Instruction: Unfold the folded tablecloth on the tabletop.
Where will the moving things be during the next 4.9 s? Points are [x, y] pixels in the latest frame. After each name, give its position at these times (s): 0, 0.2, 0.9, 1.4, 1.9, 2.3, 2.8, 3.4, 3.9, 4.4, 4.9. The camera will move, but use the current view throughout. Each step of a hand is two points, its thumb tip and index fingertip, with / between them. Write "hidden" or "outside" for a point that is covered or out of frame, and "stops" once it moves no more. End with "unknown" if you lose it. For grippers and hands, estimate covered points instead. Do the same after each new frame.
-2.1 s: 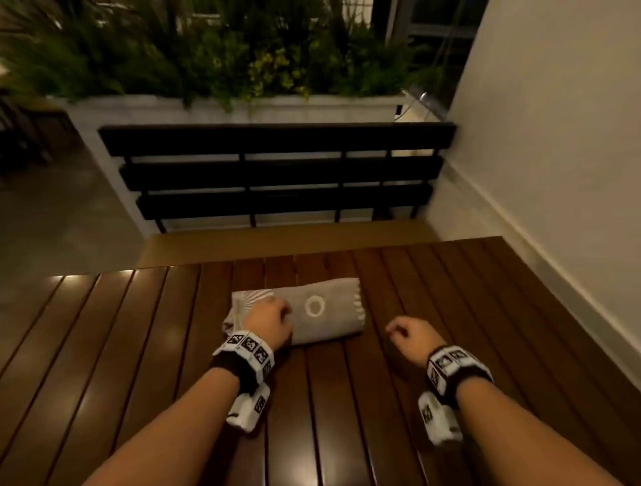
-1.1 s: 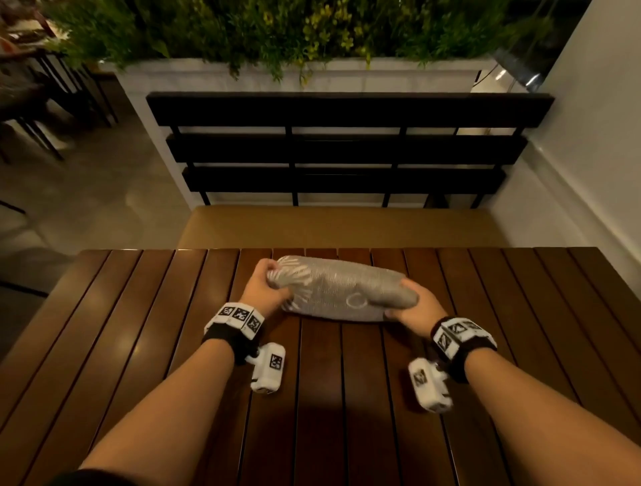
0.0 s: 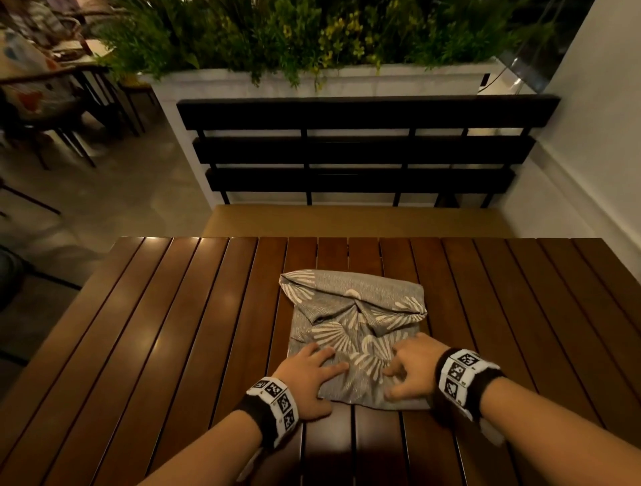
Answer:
gray tablecloth with sunburst pattern: [357, 337] [357, 345] [360, 367] [361, 344] [360, 343] [358, 337] [358, 333] [367, 335] [368, 329] [363, 348] [370, 321]
left hand: [331, 405]/[348, 362] [324, 343]/[324, 310] [309, 316]/[314, 317] [337, 311]/[334, 290] [340, 299]/[342, 273] [335, 284]/[324, 249] [333, 296]/[320, 254] [382, 255]/[370, 263] [364, 253]/[360, 231] [326, 406]/[328, 376] [358, 365]/[351, 341]
right hand: [388, 391]/[396, 380] [398, 340]/[396, 336] [412, 324]/[403, 328] [381, 305]/[379, 291] [372, 297]/[371, 286] [339, 249]/[353, 247] [357, 230]/[345, 227] [374, 272]/[376, 248] [385, 279]/[383, 255] [371, 397]/[385, 374] [387, 415]/[383, 341]

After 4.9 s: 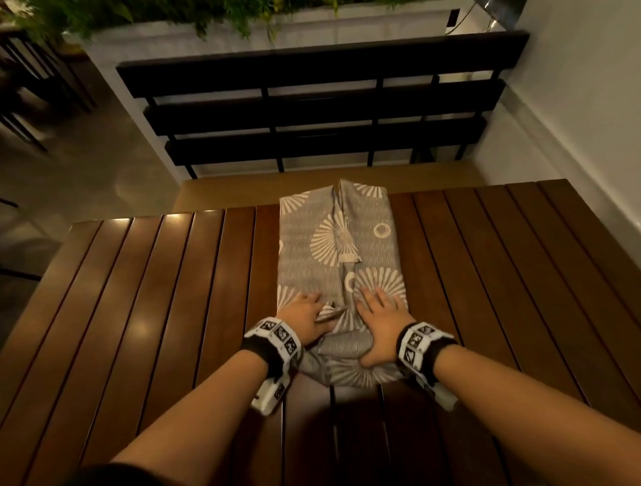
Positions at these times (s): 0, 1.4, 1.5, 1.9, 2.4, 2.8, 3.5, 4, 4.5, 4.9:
gray tablecloth with sunburst pattern: [340, 281] [350, 304] [347, 304] [343, 304] [292, 303] [303, 305] [244, 324] [247, 323] [272, 316] [300, 315]
left hand: [332, 324]/[325, 302] [338, 358]/[338, 335] [327, 351]/[329, 338] [315, 357]/[314, 348] [200, 402]/[186, 400] [238, 382]/[238, 332] [238, 354]/[226, 346] [284, 373]/[288, 334] [410, 367]/[422, 319] [392, 342]/[375, 308]
right hand: [362, 367]/[356, 299] [332, 248]/[357, 232] [320, 253]/[350, 227] [309, 248]/[317, 245] [193, 254]/[188, 254] [232, 284]/[233, 262] [234, 266]/[238, 256] [283, 252]/[281, 242] [405, 229]/[389, 233] [400, 267]/[387, 256]

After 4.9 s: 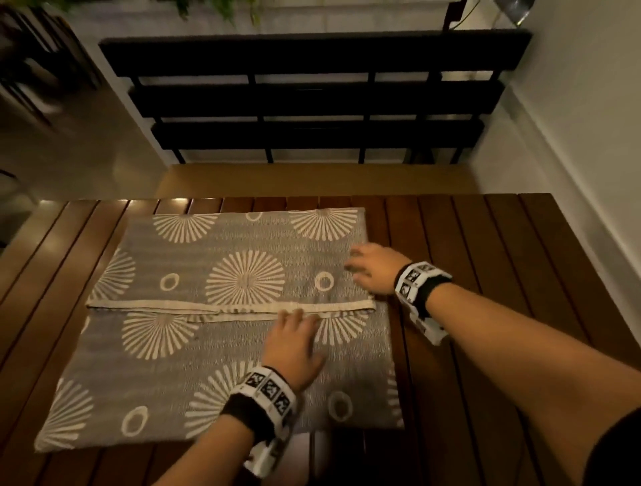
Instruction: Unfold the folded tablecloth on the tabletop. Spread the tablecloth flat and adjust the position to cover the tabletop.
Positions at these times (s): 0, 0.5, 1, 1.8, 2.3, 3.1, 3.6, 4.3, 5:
gray tablecloth with sunburst pattern: [240, 316] [277, 316] [329, 336] [331, 333] [331, 336] [332, 303] [328, 312] [322, 354] [321, 362]
left hand: [330, 353]/[321, 315] [359, 359]/[342, 305] [268, 301]/[251, 281] [230, 298]/[209, 286] [240, 309]/[234, 313] [262, 240]/[259, 227] [265, 332]/[261, 278] [265, 419]/[262, 393] [280, 469]/[282, 410]
right hand: [353, 274]/[343, 261] [379, 308]/[370, 273] [424, 323]/[421, 304] [421, 317]/[461, 290] [406, 303]/[427, 298] [398, 230]/[395, 226] [378, 317]/[382, 269] [394, 382]/[393, 387] [410, 426]/[405, 401]

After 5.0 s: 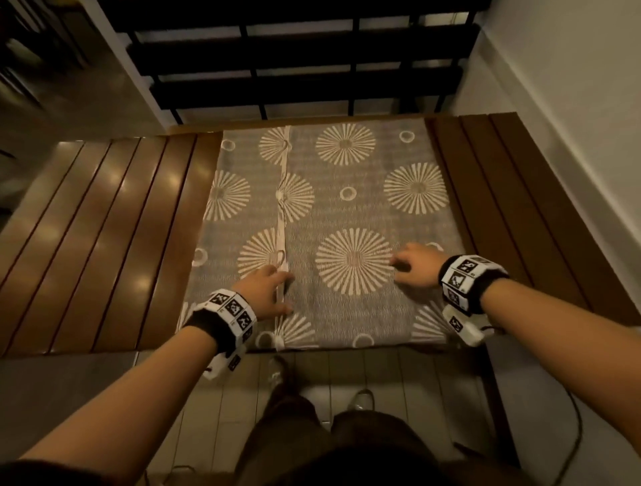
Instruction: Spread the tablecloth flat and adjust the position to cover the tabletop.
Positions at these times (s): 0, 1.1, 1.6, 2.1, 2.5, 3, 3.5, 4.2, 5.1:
gray tablecloth with sunburst pattern: [320, 235] [343, 215] [352, 213] [348, 212] [321, 226] [320, 232] [299, 227] [326, 226] [325, 226]
left hand: [292, 311]/[291, 277] [477, 327]/[485, 317] [496, 325]/[487, 320] [498, 322]/[516, 303] [395, 268]/[389, 257] [175, 326]/[150, 336] [194, 352]/[194, 382] [242, 241]/[240, 238] [297, 180]/[290, 165]
right hand: [394, 275]/[391, 265] [479, 348]/[500, 331] [474, 355]/[475, 359] [510, 390]/[505, 387] [417, 282]/[417, 284] [201, 302]/[193, 301] [186, 318]/[186, 321] [299, 228]/[294, 227] [269, 273]/[278, 261]

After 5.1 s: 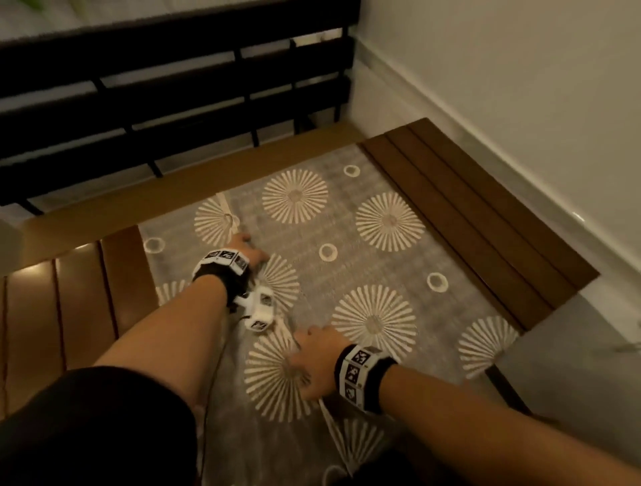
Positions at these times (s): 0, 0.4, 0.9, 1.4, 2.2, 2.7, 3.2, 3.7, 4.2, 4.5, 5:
gray tablecloth with sunburst pattern: [325, 301] [315, 300] [312, 299] [350, 287] [488, 230] [399, 250] [387, 275] [363, 272] [354, 280] [328, 315] [236, 392]
left hand: [266, 257]/[246, 241] [271, 257]/[250, 235] [255, 233]/[250, 224] [320, 191]/[324, 178] [495, 132]/[498, 87] [429, 206]/[418, 202] [427, 280]/[388, 261] [393, 301]/[388, 282] [334, 372]/[304, 336] outside/[172, 462] outside
right hand: [301, 393]/[296, 368] [319, 392]/[311, 373] [342, 404]/[321, 368] [441, 329]/[419, 330] [592, 247]/[592, 234] [513, 222]/[498, 217] [378, 224]/[370, 225] [340, 216]/[332, 199] [285, 214]/[273, 218] [194, 274]/[170, 269] [83, 340]/[69, 334]

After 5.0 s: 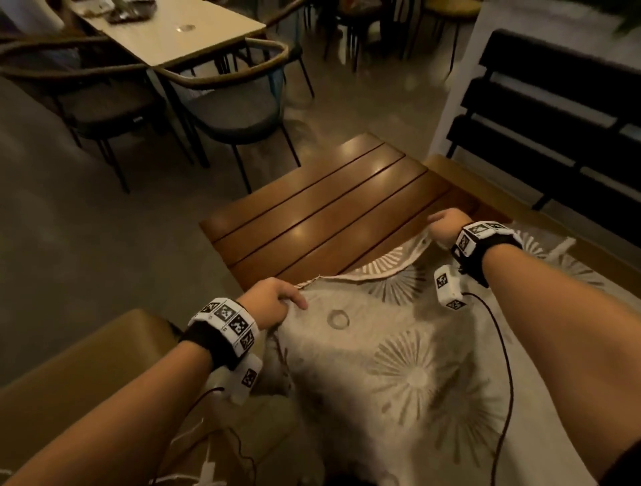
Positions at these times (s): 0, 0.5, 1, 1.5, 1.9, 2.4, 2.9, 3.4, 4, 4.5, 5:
gray tablecloth with sunburst pattern: [441, 366] [388, 260] [362, 253] [352, 244] [341, 241] [331, 241] [332, 245] [322, 238] [330, 238] [359, 229] [380, 221]
left hand: [278, 305]/[307, 314] [270, 236]/[287, 234] [258, 229]/[259, 218] [240, 232]/[237, 215] [201, 215]/[190, 215] [201, 221]/[198, 226] [191, 225]/[183, 229] [208, 222]/[213, 223] [222, 205]/[221, 189] [304, 168]/[305, 163] [354, 141]/[353, 130]
right hand: [433, 234]/[427, 223] [393, 158]/[391, 157] [334, 192]/[331, 194] [275, 220]/[290, 189] [270, 210]/[281, 186] [221, 225]/[217, 213] [226, 225]/[222, 212] [236, 207]/[255, 181] [252, 194]/[275, 173] [369, 166]/[375, 160] [386, 166]/[393, 157]

